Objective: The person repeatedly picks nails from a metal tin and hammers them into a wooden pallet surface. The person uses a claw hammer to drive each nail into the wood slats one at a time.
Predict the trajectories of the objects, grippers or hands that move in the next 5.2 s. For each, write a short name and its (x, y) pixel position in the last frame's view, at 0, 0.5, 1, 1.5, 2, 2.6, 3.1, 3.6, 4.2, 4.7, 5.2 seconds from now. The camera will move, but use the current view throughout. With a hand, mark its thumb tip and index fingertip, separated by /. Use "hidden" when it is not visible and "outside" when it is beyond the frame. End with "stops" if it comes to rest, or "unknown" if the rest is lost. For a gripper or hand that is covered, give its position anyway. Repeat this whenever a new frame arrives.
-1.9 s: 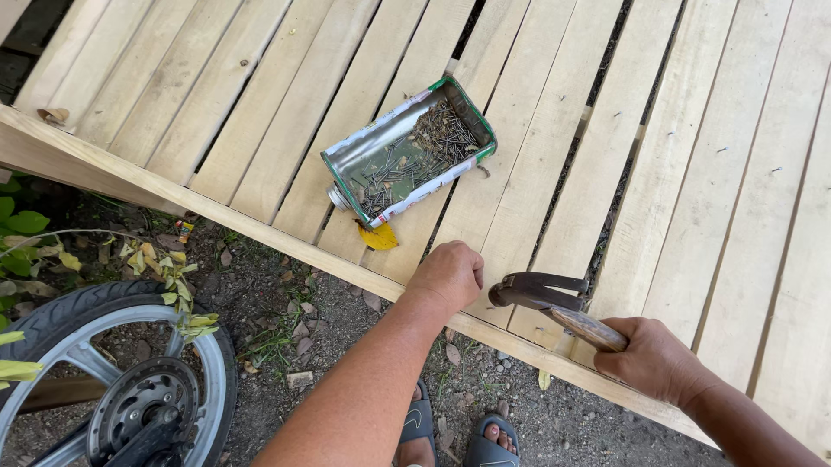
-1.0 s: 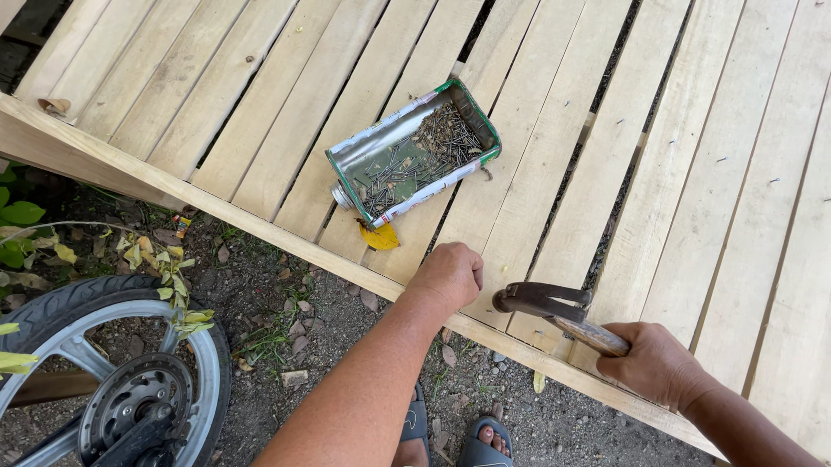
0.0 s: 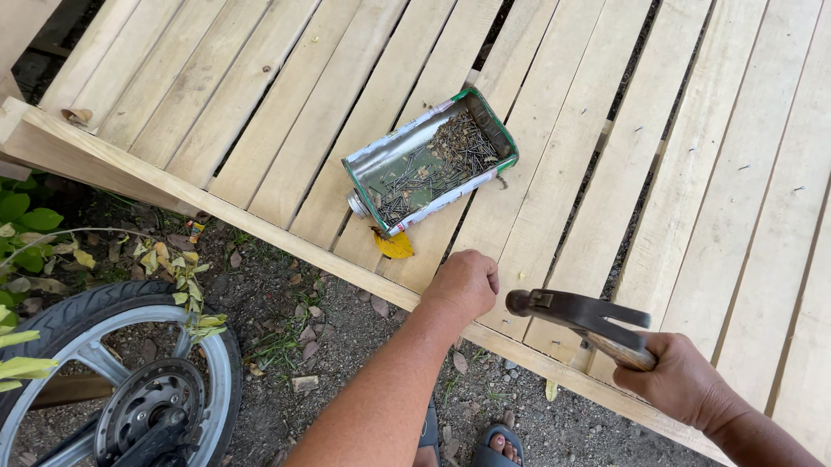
claw hammer with wooden handle: (597, 333) (559, 326) (549, 319) (552, 311) (562, 309) stops
small steel nail: hidden hidden hidden hidden (461, 281) hidden hidden (467, 280) (471, 291) (466, 291) (468, 298)
left hand: (483, 290)/(491, 295) (430, 211)/(434, 202) (417, 193)/(418, 192) (435, 193)/(438, 189) (465, 289)/(471, 285) (468, 291)/(475, 293) (463, 307)/(473, 306) (468, 284)/(475, 279) (470, 301)/(474, 293) (467, 297)/(473, 293) (467, 303)/(473, 303)
right hand: (612, 373)/(619, 369) (586, 366)/(582, 359) (575, 357)/(577, 353) (576, 354)/(580, 351) (580, 359)/(589, 361) (585, 360)/(589, 354) (582, 364)/(589, 360) (580, 362)/(586, 355) (578, 361)/(586, 357) (579, 362)/(586, 356) (579, 359)/(584, 350)

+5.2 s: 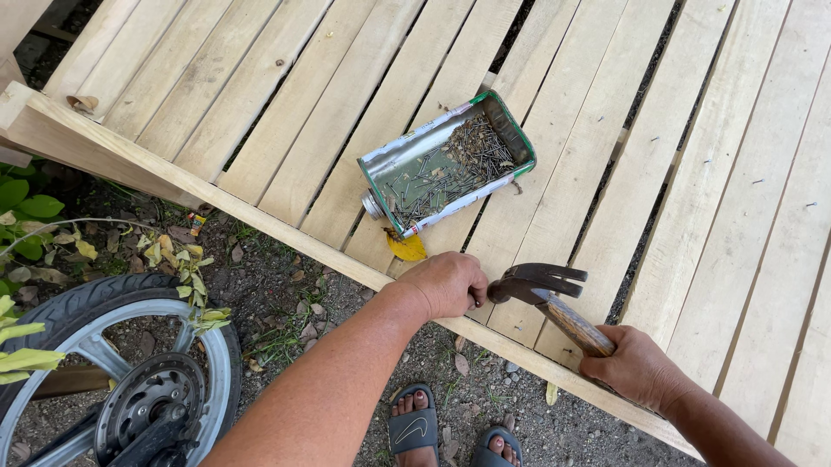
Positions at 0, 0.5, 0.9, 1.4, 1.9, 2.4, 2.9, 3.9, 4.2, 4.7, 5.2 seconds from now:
claw hammer with wooden handle: (565, 317) (560, 327) (561, 321) (562, 322) (579, 313) (572, 303) (573, 300) (577, 303) (567, 326) (555, 319) (552, 315)
left hand: (472, 306)/(478, 306) (466, 309)/(467, 296) (463, 307)/(466, 298) (454, 301)/(462, 303) (461, 304)/(472, 300) (470, 304)/(476, 292) (465, 286)/(471, 287) (467, 303)/(475, 307) (466, 309)/(478, 303) (468, 306)/(478, 292) (460, 300)/(469, 290)

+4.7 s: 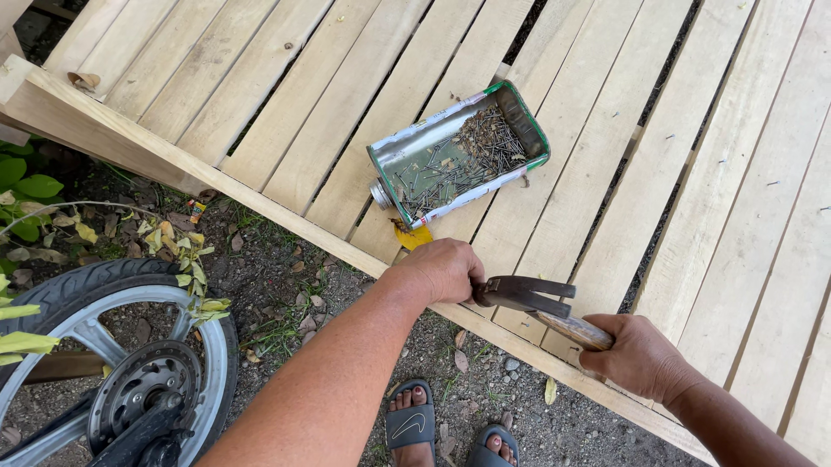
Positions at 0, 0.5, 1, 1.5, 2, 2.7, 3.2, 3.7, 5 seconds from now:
claw hammer with wooden handle: (557, 319) (553, 315) (616, 295) (602, 287) (578, 319) (550, 339) (522, 347) (537, 344) (566, 323)
left hand: (470, 303)/(480, 289) (463, 297)/(472, 287) (452, 271)/(462, 270) (453, 271)/(461, 275) (454, 272)/(464, 273) (454, 277)/(464, 278) (455, 279)/(461, 281) (454, 274)/(463, 275) (468, 268)/(474, 272)
right hand: (582, 357)/(582, 346) (577, 357)/(576, 345) (602, 347)/(614, 346) (596, 351)/(617, 355) (591, 337)/(568, 368) (558, 370)/(557, 376) (523, 405)/(544, 399) (533, 394)/(549, 390) (587, 351)/(601, 359)

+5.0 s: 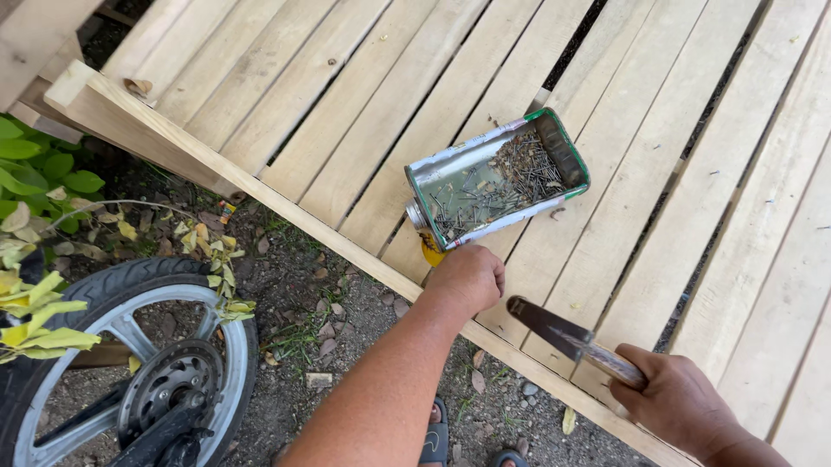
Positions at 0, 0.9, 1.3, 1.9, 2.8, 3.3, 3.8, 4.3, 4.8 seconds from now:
claw hammer with wooden handle: (588, 350) (582, 339) (587, 364) (592, 354) (587, 361) (592, 312) (603, 331) (609, 349) (622, 357)
green metal tin of nails: (496, 178) (496, 178) (496, 178) (496, 178) (496, 178) (496, 178) (504, 180) (433, 165) (386, 133)
left hand: (490, 287)/(496, 291) (489, 287)/(496, 290) (489, 289)/(496, 291) (488, 288)/(494, 289) (487, 287)/(496, 289) (474, 219)/(484, 208) (482, 205)/(481, 194) (408, 164)/(416, 163) (403, 158)/(409, 151)
right hand: (609, 381)/(623, 391) (610, 380)/(613, 377) (619, 388)/(626, 390) (613, 385)/(619, 386) (605, 388)/(617, 387) (609, 362)/(610, 351) (616, 375)/(621, 355) (620, 389)/(625, 366) (636, 396)/(641, 374)

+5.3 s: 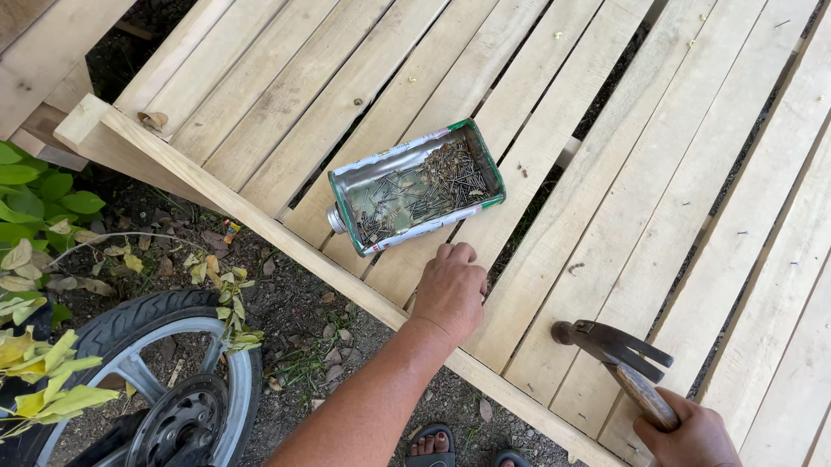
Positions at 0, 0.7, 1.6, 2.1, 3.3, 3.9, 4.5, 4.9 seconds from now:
claw hammer with wooden handle: (628, 377) (600, 336) (563, 283) (556, 294) (565, 346) (552, 350) (566, 337) (573, 329)
yellow leaf: (460, 287) (465, 277) (378, 294) (400, 369) hidden hidden hidden hidden
left hand: (474, 293)/(478, 295) (458, 288)/(459, 288) (371, 303)/(377, 302) (419, 279)/(431, 272) (474, 333)/(484, 332) (473, 337)/(474, 324) (463, 298)/(465, 281) (461, 303)/(462, 298)
right hand: (640, 421)/(648, 396) (615, 385)/(620, 360) (580, 343)/(587, 330) (571, 353)/(578, 342) (587, 391)/(589, 369) (574, 399)/(573, 376) (581, 391)/(587, 372) (583, 384)/(594, 380)

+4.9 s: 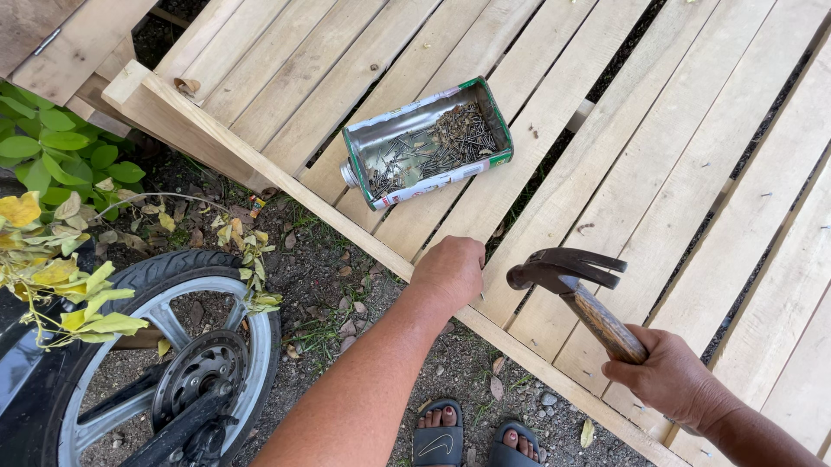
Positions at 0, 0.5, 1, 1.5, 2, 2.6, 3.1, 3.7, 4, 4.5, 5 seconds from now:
claw hammer with wooden handle: (588, 309) (572, 304) (576, 300) (572, 302) (574, 302) (579, 323) (570, 322) (588, 301) stops
small steel nail: (482, 297) (486, 295) (490, 292) (487, 292) (492, 294) hidden hidden hidden hidden (487, 281) (492, 282)
left hand: (472, 276)/(474, 272) (469, 268)/(467, 270) (491, 296)/(497, 296) (489, 294)/(495, 294) (491, 304)/(494, 303) (485, 310)/(487, 297) (481, 304)/(484, 296) (474, 286)/(477, 292) (481, 287)/(482, 286) (480, 287)/(492, 281) (491, 291)/(495, 291)
right hand: (597, 364)/(609, 362) (589, 357)/(595, 351) (591, 357)/(596, 347) (591, 359)/(594, 351) (593, 358)/(597, 350) (593, 377)/(604, 373) (594, 373)/(593, 357) (596, 357)/(613, 356) (605, 353)/(606, 340) (606, 352)/(609, 338) (608, 354)/(611, 347)

